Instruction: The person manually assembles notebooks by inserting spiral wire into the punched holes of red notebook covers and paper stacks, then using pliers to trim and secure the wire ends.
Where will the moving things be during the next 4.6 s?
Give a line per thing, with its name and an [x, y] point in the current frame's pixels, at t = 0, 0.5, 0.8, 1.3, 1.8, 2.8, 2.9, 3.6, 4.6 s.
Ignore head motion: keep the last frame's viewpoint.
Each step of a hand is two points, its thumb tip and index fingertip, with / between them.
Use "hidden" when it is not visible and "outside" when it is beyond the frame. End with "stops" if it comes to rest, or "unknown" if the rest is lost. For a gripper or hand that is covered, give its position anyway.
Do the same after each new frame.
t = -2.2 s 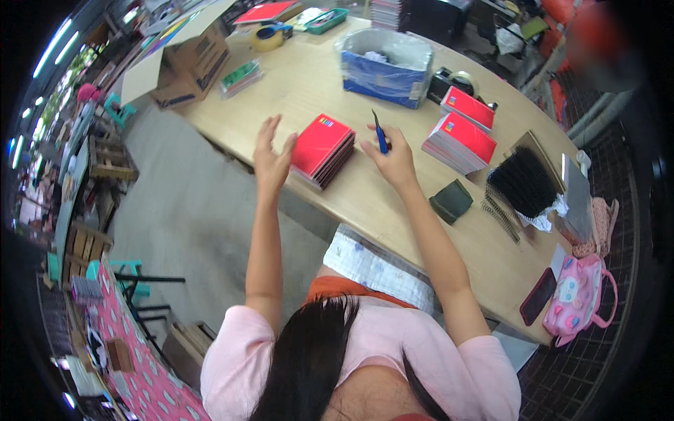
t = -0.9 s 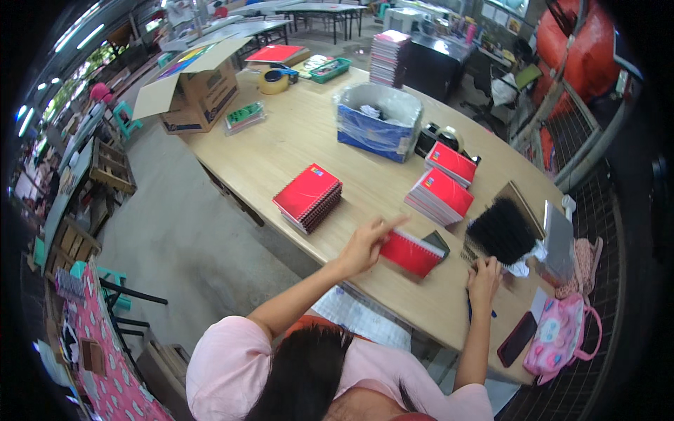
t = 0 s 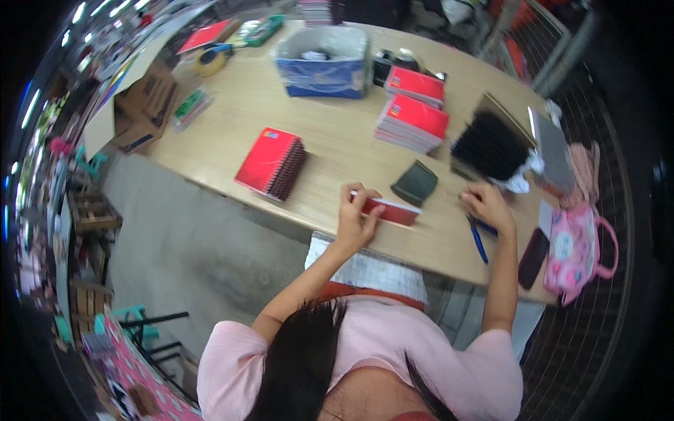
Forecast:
dark green rubber pad: [415, 183] [415, 183] [415, 183] [415, 183] [415, 183] [448, 206] [443, 214] [418, 210] [405, 185]
small red notebook: [388, 210] [389, 211] [389, 212] [393, 210] [398, 210] [397, 214] stops
black spiral wire coil: [463, 196] [442, 208] [439, 213] [432, 219] [431, 215] [443, 231] [437, 230] [427, 231] [412, 212]
left hand: [382, 209]/[378, 197] [386, 208]/[379, 197] [388, 208]/[380, 198] [385, 209]/[379, 198] [394, 209]/[387, 197] [400, 216]/[384, 198] [401, 217]/[385, 198] [400, 216]/[388, 197] [381, 199]/[377, 182]
right hand: [464, 199]/[468, 200] [439, 209]/[434, 200] [434, 217]/[432, 208] [430, 223]/[429, 213] [425, 219]/[427, 208] [448, 196]/[426, 198] [444, 201]/[425, 202] [422, 203]/[417, 200] [405, 187]/[406, 180]

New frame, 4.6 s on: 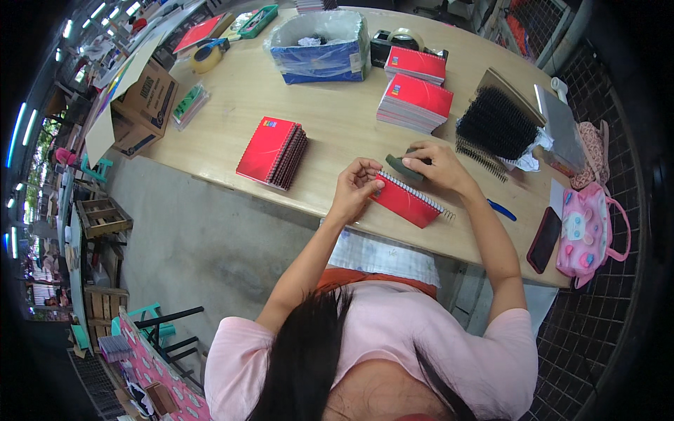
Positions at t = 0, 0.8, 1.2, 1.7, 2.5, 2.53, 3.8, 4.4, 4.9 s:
blue-handled pliers: [498, 207] [453, 181] [396, 178] [392, 178] [392, 179] [393, 180] [411, 182] [412, 184] [401, 178]
small red notebook: [404, 200] [393, 210] [387, 213] [388, 215] [382, 211] [382, 209] [374, 219] stops
black spiral wire coil: [416, 194] [406, 194] [401, 197] [401, 199] [396, 193] [396, 193] [391, 208] stops
left hand: [383, 183]/[378, 165] [374, 184]/[353, 145] [372, 185]/[348, 147] [373, 186]/[351, 151] [369, 183]/[342, 148] [368, 182]/[340, 146] [373, 182]/[384, 157] [374, 186]/[378, 166] [370, 182]/[368, 164]
right hand: [406, 168]/[408, 161] [455, 187]/[463, 160] [411, 186]/[398, 160] [408, 180]/[395, 165] [404, 186]/[398, 165] [404, 187]/[399, 164] [410, 190]/[415, 162] [412, 195]/[416, 170] [409, 185]/[404, 158]

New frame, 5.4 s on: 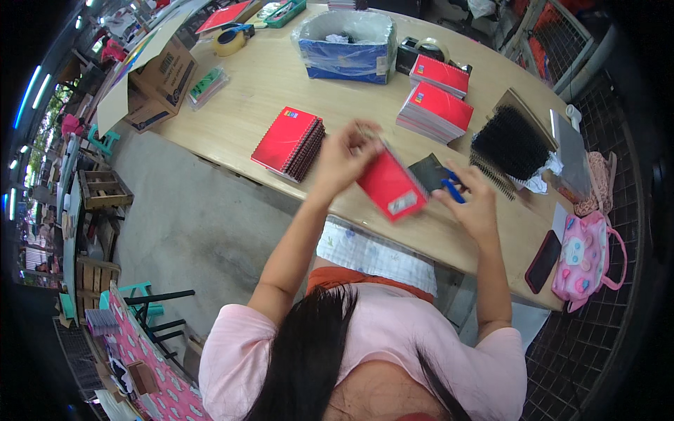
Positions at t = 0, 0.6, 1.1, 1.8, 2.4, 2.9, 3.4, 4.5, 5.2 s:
blue-handled pliers: [452, 186] [487, 208] [417, 185] [473, 204] [490, 220] [491, 218] [496, 222] stops
small red notebook: [391, 183] [347, 29] [442, 196] [307, 128] [291, 135] [282, 138] stops
small red notebook: [442, 105] [442, 105] [442, 105] [442, 105] [442, 105] [442, 105] [436, 102] [408, 202] [409, 202]
black spiral wire coil: [405, 169] [344, 14] [325, 39] [279, 115] [272, 119] [268, 125] [263, 131] stops
black spiral wire coil: hidden hidden hidden hidden hidden hidden hidden [472, 175] [455, 209]
left hand: [377, 141]/[372, 125] [316, 19]/[297, 10] [448, 141]/[457, 146] [278, 123]/[280, 111] [269, 122]/[269, 116] [286, 111]/[279, 93] [421, 89]/[407, 87] [395, 196]/[393, 187] [396, 196]/[394, 188]
right hand: [435, 196]/[446, 166] [471, 213]/[480, 194] [463, 197]/[430, 171] [458, 196]/[469, 174] [482, 226]/[499, 206] [481, 219]/[498, 203] [416, 185]/[431, 161] [472, 195]/[469, 179] [452, 213]/[450, 206]

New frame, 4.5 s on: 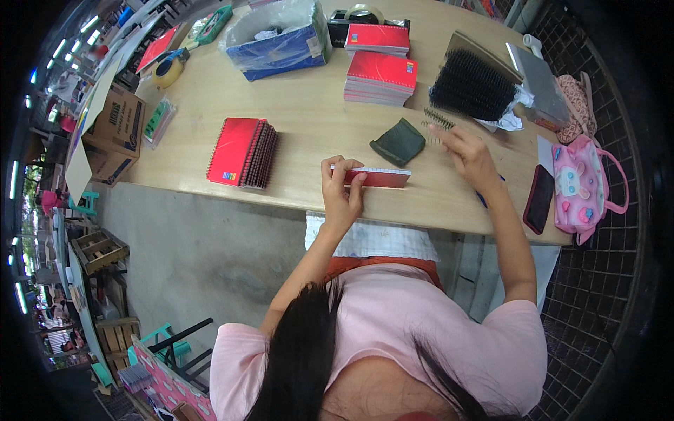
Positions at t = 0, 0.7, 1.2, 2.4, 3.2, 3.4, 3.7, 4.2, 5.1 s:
dark green rubber pad: [398, 143] [398, 143] [398, 143] [398, 143] [398, 143] [389, 147] [416, 143] [410, 152] [388, 162]
black spiral wire coil: [438, 131] [429, 171] [429, 163] [414, 175] [416, 177] [434, 185] [430, 184] [428, 182] [401, 185]
left hand: [363, 174]/[358, 165] [363, 173]/[360, 166] [363, 172]/[359, 165] [365, 174]/[364, 165] [373, 174]/[368, 165] [384, 178]/[369, 165] [383, 174]/[361, 160] [385, 178]/[362, 159] [355, 162]/[341, 140]
right hand: [444, 151]/[436, 135] [426, 176]/[422, 168] [424, 168]/[421, 160] [409, 177]/[406, 163] [401, 175]/[398, 152] [389, 148]/[391, 121] [413, 144]/[401, 127] [414, 154]/[407, 151] [384, 158]/[386, 157]

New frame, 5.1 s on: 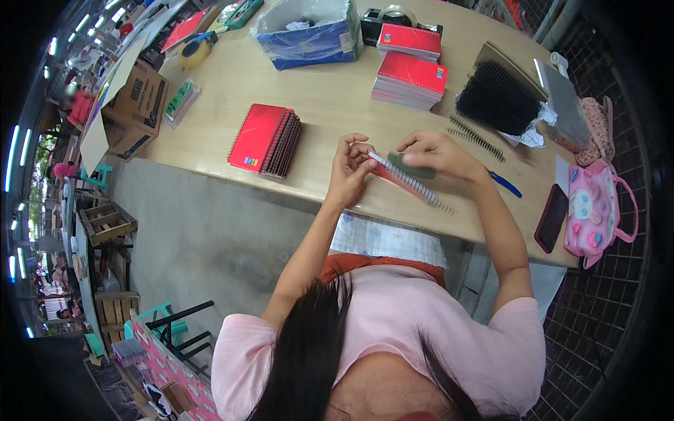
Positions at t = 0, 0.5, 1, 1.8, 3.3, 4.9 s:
blue-handled pliers: [500, 181] [500, 181] [488, 175] [406, 163] [409, 169] [394, 168]
dark green rubber pad: [412, 165] [404, 158] [407, 144] stops
small red notebook: [401, 180] [402, 180] [394, 182] [394, 196] [385, 195] [381, 212]
black spiral wire coil: [420, 188] [411, 178] [401, 168] [404, 181] [403, 184] [400, 199]
left hand: [377, 162]/[365, 138] [377, 162]/[363, 138] [366, 164]/[347, 129] [373, 173]/[350, 132] [383, 164]/[382, 146] [381, 169]/[389, 148]
right hand: [406, 161]/[408, 159] [397, 154]/[401, 152] [475, 171]/[495, 146] [421, 172]/[410, 144] [391, 182]/[408, 154] [411, 172]/[414, 144]

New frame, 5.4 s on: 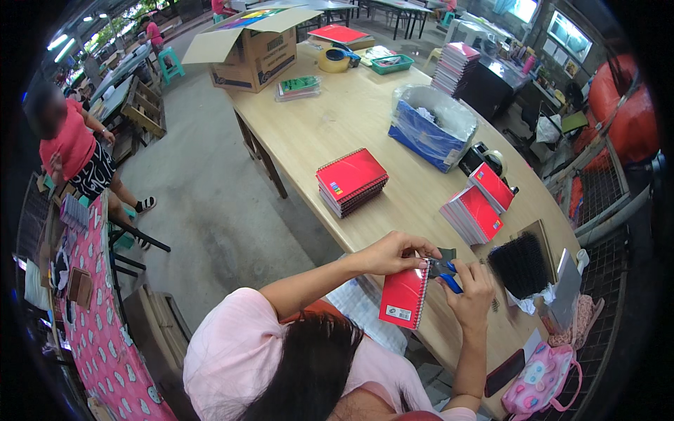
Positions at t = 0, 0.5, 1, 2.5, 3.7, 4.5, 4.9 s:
blue-handled pliers: [445, 273] [447, 275] [458, 272] [437, 260] [507, 300] [469, 312] [478, 318]
small red notebook: [403, 295] [402, 296] [402, 287] [402, 268] [428, 127] [356, 169] [369, 177]
black spiral wire coil: [423, 294] [422, 295] [422, 285] [418, 268] [440, 115] [343, 157] [361, 162]
left hand: [424, 265]/[439, 255] [425, 265]/[439, 255] [419, 257]/[431, 246] [409, 244]/[418, 230] [420, 106]/[430, 100] [334, 202]/[352, 195] [408, 216]/[422, 203]
right hand: [441, 281]/[457, 263] [440, 280]/[455, 266] [447, 278]/[465, 261] [436, 272]/[443, 250] [501, 308]/[510, 294] [466, 318]/[481, 307] [471, 323]/[489, 315]

